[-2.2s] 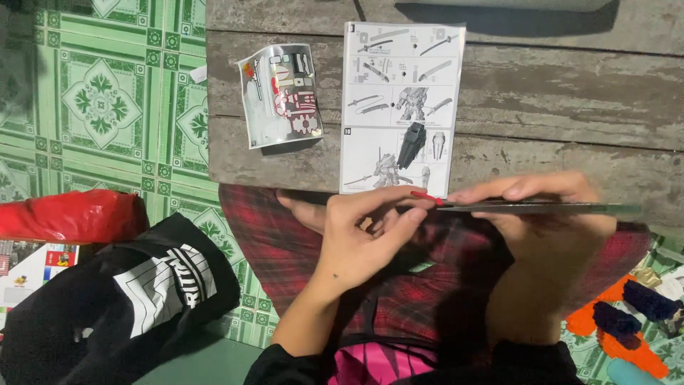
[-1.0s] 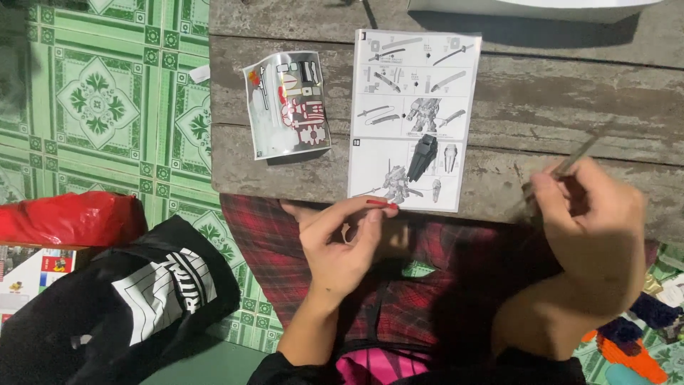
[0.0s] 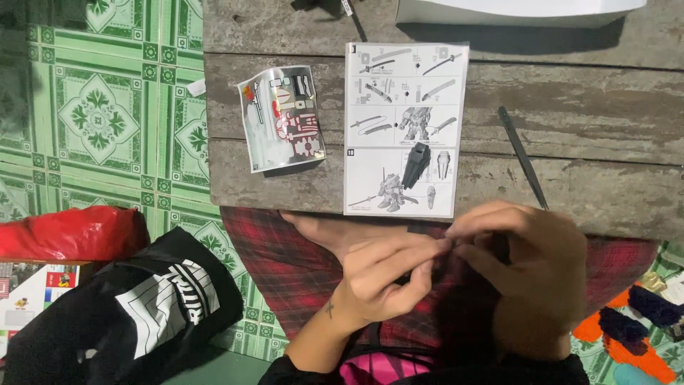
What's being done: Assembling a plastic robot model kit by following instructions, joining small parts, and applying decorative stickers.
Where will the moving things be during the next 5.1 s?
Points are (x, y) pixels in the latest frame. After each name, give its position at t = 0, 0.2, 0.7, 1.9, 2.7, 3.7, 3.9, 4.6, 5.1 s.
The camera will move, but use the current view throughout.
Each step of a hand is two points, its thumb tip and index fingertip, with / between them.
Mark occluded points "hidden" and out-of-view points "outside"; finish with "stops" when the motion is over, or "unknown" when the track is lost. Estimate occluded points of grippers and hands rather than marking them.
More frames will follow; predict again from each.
thin red sticker: hidden hidden hidden (479, 212) (486, 192) (488, 224) (477, 232) (469, 255) (464, 245)
dark grey plastic shield piece: (416, 165) (416, 165) (416, 165) (389, 171) (385, 197) (409, 226) (412, 231) (426, 240) (431, 242)
left hand: (431, 260)/(441, 245) (433, 264)/(444, 253) (433, 266)/(449, 254) (375, 181)/(372, 174) (383, 209)/(384, 168) (398, 233)/(417, 216) (402, 236)/(415, 220) (423, 256)/(403, 207) (433, 260)/(417, 225)
right hand: (455, 258)/(464, 237) (463, 260)/(469, 241) (467, 269)/(471, 255) (491, 232)/(500, 213) (502, 215)/(511, 203) (501, 252)/(513, 233) (481, 263)/(499, 244) (470, 270)/(492, 263) (467, 262)/(492, 259)

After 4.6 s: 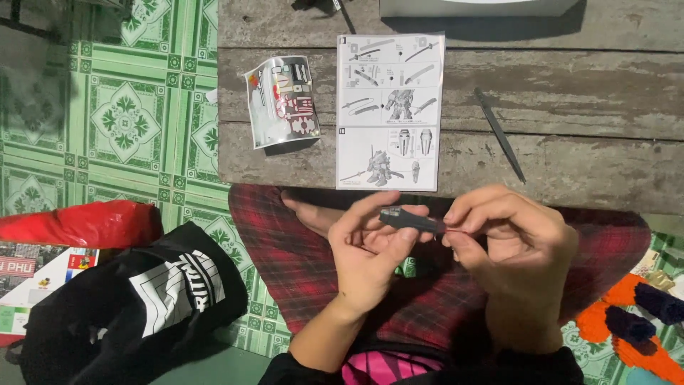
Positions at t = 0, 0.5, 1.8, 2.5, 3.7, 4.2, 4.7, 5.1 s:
thin red sticker: (449, 230) (444, 223) hidden hidden (434, 222) hidden hidden hidden
dark grey plastic shield piece: (411, 220) (415, 221) hidden (364, 198) (412, 219) (414, 217) (411, 210) (410, 217)
left hand: (410, 237)/(392, 194) (419, 241)/(403, 207) (416, 232)/(416, 225) (363, 211)/(356, 182) (411, 234)/(414, 207) (414, 228)/(409, 213) (408, 238)/(410, 211) (405, 237)/(409, 224)
right hand: (450, 246)/(468, 235) (449, 239)/(468, 232) (425, 239)/(433, 225) (497, 231)/(530, 220) (434, 229)/(436, 215) (433, 232)/(441, 221) (426, 237)/(431, 226) (419, 240)/(424, 232)

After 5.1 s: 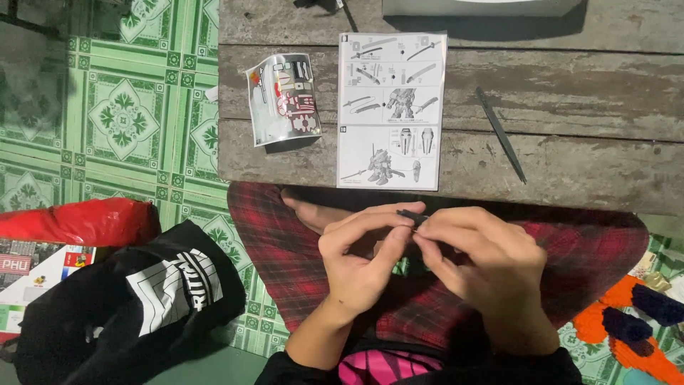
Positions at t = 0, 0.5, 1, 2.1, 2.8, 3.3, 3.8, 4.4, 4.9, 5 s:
thin red sticker: hidden (408, 225) hidden (430, 234) (437, 252) (440, 250) (442, 249) (431, 237) (423, 228) (424, 230)
dark grey plastic shield piece: (411, 216) (408, 214) (418, 214) (422, 232) (427, 243) (430, 246) (430, 242) (414, 211) (401, 212) (398, 209)
left hand: (406, 236)/(410, 223) (401, 231)/(410, 219) (414, 235)/(403, 193) (425, 252)/(411, 233) (430, 258)/(419, 247) (431, 264)/(422, 245) (430, 262)/(428, 246) (425, 247)/(423, 221) (406, 223)/(411, 220) (404, 222)/(409, 218)
right hand: (420, 239)/(425, 230) (417, 232)/(422, 232) (427, 225)/(437, 219) (434, 238)/(448, 233) (439, 249)/(452, 247) (445, 251)/(454, 243) (445, 249)/(454, 241) (425, 245)/(433, 236) (414, 233)/(422, 221) (412, 233)/(420, 220)

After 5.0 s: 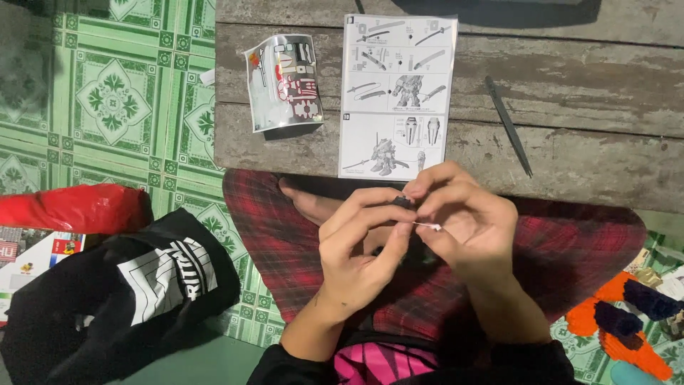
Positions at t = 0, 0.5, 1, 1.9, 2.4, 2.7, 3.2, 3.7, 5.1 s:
thin red sticker: (427, 225) (445, 211) (436, 210) (429, 207) (430, 206) (429, 206) hidden hidden hidden
dark grey plastic shield piece: (402, 202) (412, 207) (414, 203) (416, 206) (416, 206) (416, 205) (415, 206) (414, 208) (416, 213)
left hand: (408, 216)/(414, 212) (411, 224)/(405, 183) (411, 222)/(407, 190) (413, 225)/(413, 196) (415, 225)/(412, 197) (416, 225)/(413, 197) (413, 220)/(412, 198) (412, 228)/(407, 198) (413, 231)/(409, 204)
right hand: (415, 228)/(423, 214) (433, 211)/(437, 212) (427, 213)/(432, 208) (421, 211)/(430, 215) (420, 208)/(431, 214) (421, 207)/(430, 215) (418, 207)/(429, 214) (420, 219)/(432, 215) (425, 216)/(440, 217)

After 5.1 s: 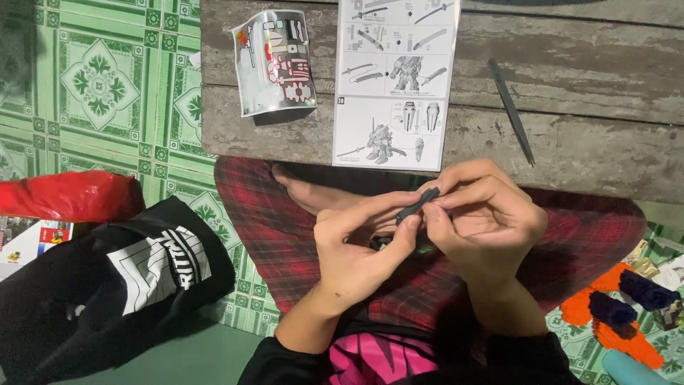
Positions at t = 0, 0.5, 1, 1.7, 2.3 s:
dark grey plastic shield piece: (418, 204) (418, 208) (418, 210) (416, 208) (434, 205)
right hand: (427, 208)/(443, 209) (431, 207)/(448, 212) (436, 206)/(454, 212) (446, 212)/(468, 193) (435, 210)/(455, 188)

